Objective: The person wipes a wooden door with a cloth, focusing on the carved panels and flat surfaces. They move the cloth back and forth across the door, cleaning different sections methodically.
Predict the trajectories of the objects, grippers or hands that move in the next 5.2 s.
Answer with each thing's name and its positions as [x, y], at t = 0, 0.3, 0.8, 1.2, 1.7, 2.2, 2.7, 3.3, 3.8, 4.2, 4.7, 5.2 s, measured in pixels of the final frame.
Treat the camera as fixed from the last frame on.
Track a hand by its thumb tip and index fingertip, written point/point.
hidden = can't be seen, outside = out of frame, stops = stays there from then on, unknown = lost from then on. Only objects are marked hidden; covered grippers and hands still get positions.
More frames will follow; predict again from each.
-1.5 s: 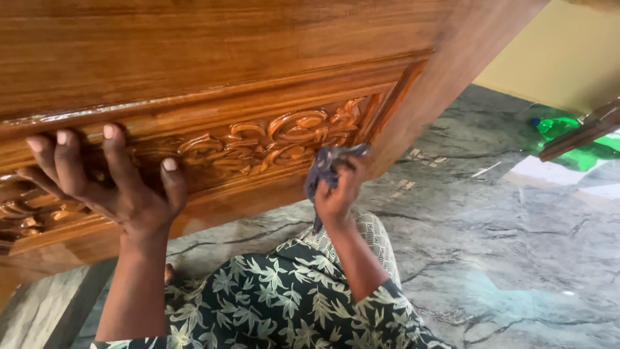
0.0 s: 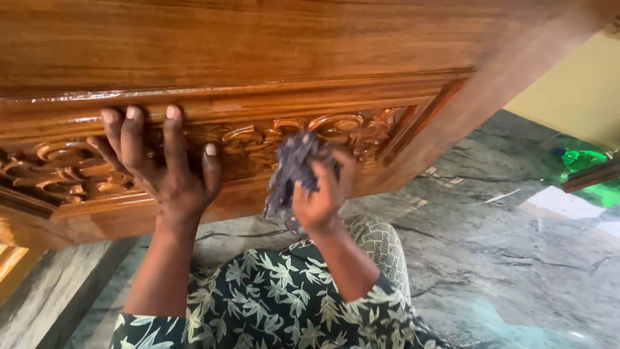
dark blue patterned cloth: [294, 173] [278, 160] [267, 154] [317, 181] [280, 184] [288, 196] [298, 194] [249, 191] [79, 134] [313, 113] outside [246, 130]
left hand: [206, 146]/[173, 110] [206, 147]/[173, 110] [205, 150]/[169, 112] [202, 145]/[166, 107] [201, 144]/[183, 105] [195, 142]/[181, 106] [194, 142]/[180, 107] [232, 180]/[221, 173] [91, 125]/[49, 110] [316, 140]/[332, 110] outside [256, 143]/[252, 124]
right hand: [296, 170]/[305, 157] [279, 156]/[287, 147] [271, 165]/[273, 151] [327, 173]/[336, 157] [274, 185]/[281, 177] [297, 195]/[298, 179] [289, 201]/[284, 185] [331, 168]/[317, 138] [327, 130]/[368, 99] [318, 131]/[358, 102] [318, 132]/[360, 103] [320, 135]/[360, 107]

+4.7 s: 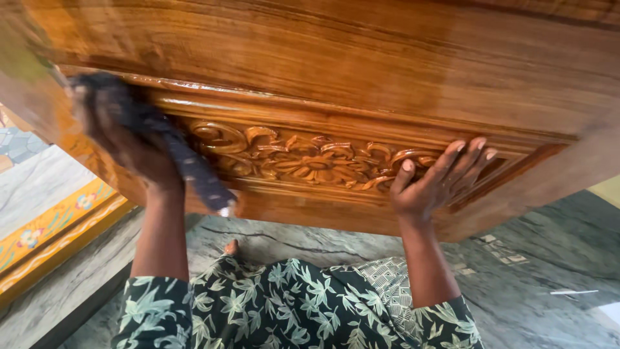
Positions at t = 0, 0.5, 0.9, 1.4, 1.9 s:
dark blue patterned cloth: [145, 124] [349, 146] [318, 173] [178, 163] [302, 184]
left hand: [147, 113]/[113, 92] [353, 158]/[358, 142] [313, 160]/[323, 151] [169, 156]/[140, 138] [314, 200]/[299, 175]
right hand: [410, 160]/[460, 142] [410, 163]/[459, 146] [411, 166]/[459, 148] [413, 165]/[461, 147] [379, 214]/[406, 178]

